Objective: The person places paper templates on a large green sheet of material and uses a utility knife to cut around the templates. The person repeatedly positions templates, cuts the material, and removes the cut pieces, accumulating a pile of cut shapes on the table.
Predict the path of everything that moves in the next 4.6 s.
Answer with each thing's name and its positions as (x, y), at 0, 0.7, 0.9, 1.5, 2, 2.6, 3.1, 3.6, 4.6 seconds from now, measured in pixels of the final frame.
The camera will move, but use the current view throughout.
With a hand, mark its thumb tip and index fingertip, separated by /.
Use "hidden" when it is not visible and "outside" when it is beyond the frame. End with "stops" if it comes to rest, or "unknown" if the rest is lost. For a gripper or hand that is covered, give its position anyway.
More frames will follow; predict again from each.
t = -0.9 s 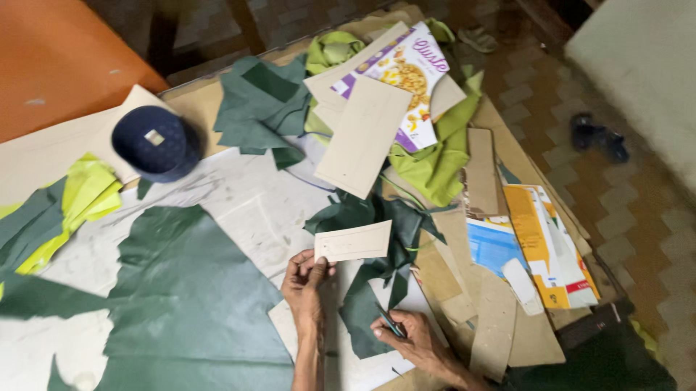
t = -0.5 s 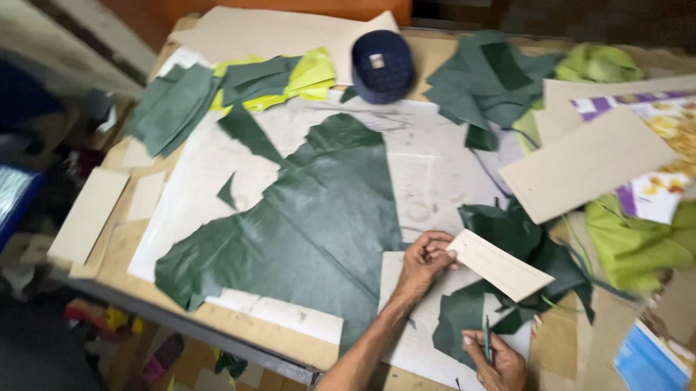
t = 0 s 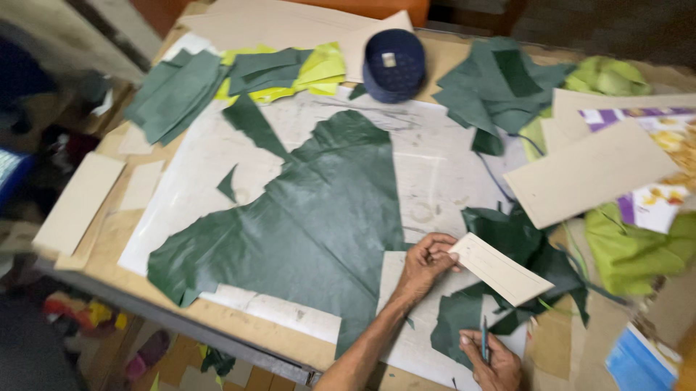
small tapered paper template: (500, 269) (601, 260) (609, 236) (454, 194) (444, 189) (402, 181) (410, 184) (413, 185) (371, 194)
long beige cardboard template: (588, 172) (599, 169) (586, 182) (475, 169) (455, 161) (421, 155) (420, 159) (421, 162) (374, 176)
purple and white cereal box cutout: (660, 157) (660, 157) (660, 157) (647, 149) (523, 133) (471, 145) (467, 131) (476, 131) (436, 152)
wide beige cardboard template: outside outside outside outside outside (675, 144) (677, 140) (694, 137) (487, 203)
teal utility knife: (484, 339) (666, 317) (664, 302) (694, 207) outside outside outside outside (641, 175)
left hand: (456, 255)/(456, 241) (562, 179)/(553, 145) (568, 168)/(563, 155) (480, 180)/(473, 166) (479, 171)/(486, 155) (437, 171)/(436, 151) (443, 178)/(440, 159) (447, 181)/(445, 160) (406, 190)/(400, 169)
right hand: (466, 342)/(466, 336) (686, 288)/(668, 286) (674, 269)/(669, 267) (644, 200)/outside (577, 214)/(583, 202) (678, 186)/outside (682, 186)/outside outside (623, 168)/(629, 169)

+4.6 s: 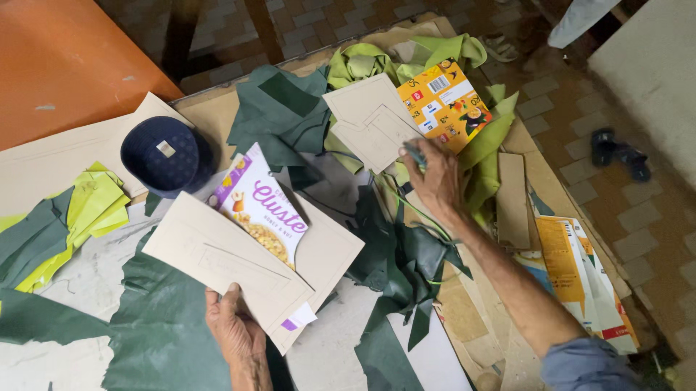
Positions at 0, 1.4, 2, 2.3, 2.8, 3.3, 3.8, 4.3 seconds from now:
small tapered paper template: (244, 273) (390, 123) (377, 127) (377, 127) (377, 127) hidden hidden hidden
long beige cardboard template: (227, 262) (378, 116) (364, 139) stops
purple and white cereal box cutout: (261, 215) (411, 71) (417, 87) stops
wide beige cardboard template: (318, 252) (453, 97) (437, 141) stops
small rectangular paper template: (391, 130) (464, 157) (362, 328) (311, 376) (283, 357) (295, 297) (302, 295) (309, 298)
teal utility knife: (414, 154) (524, 197) (404, 363) outside (320, 384) (330, 313) (339, 309) (348, 313)
left hand: (237, 287)/(223, 266) (379, 173)/(361, 153) (344, 384)/(341, 368) outside outside outside outside outside
right hand: (398, 157)/(406, 152) (494, 195)/(487, 192) (380, 367)/(377, 366) outside (290, 390)/(298, 379) (295, 317)/(301, 303) (301, 307)/(307, 299) (310, 311)/(319, 303)

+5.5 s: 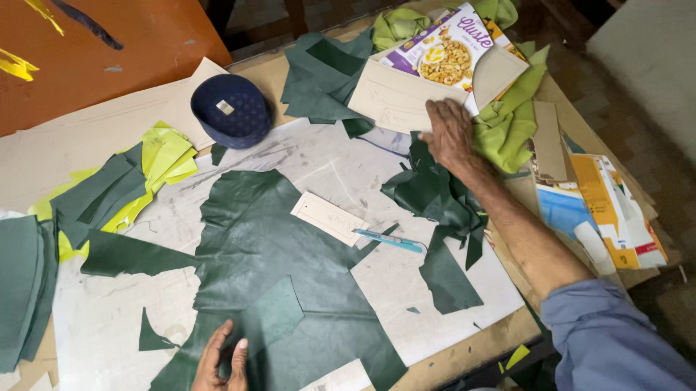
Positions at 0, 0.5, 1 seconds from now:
small tapered paper template: (409, 104) (436, 90) (312, 314)
left hand: (241, 341)/(227, 325) outside/(193, 388) (226, 369)/(223, 360)
right hand: (427, 130)/(427, 105) (430, 114)/(431, 112) (282, 310)/(272, 308)

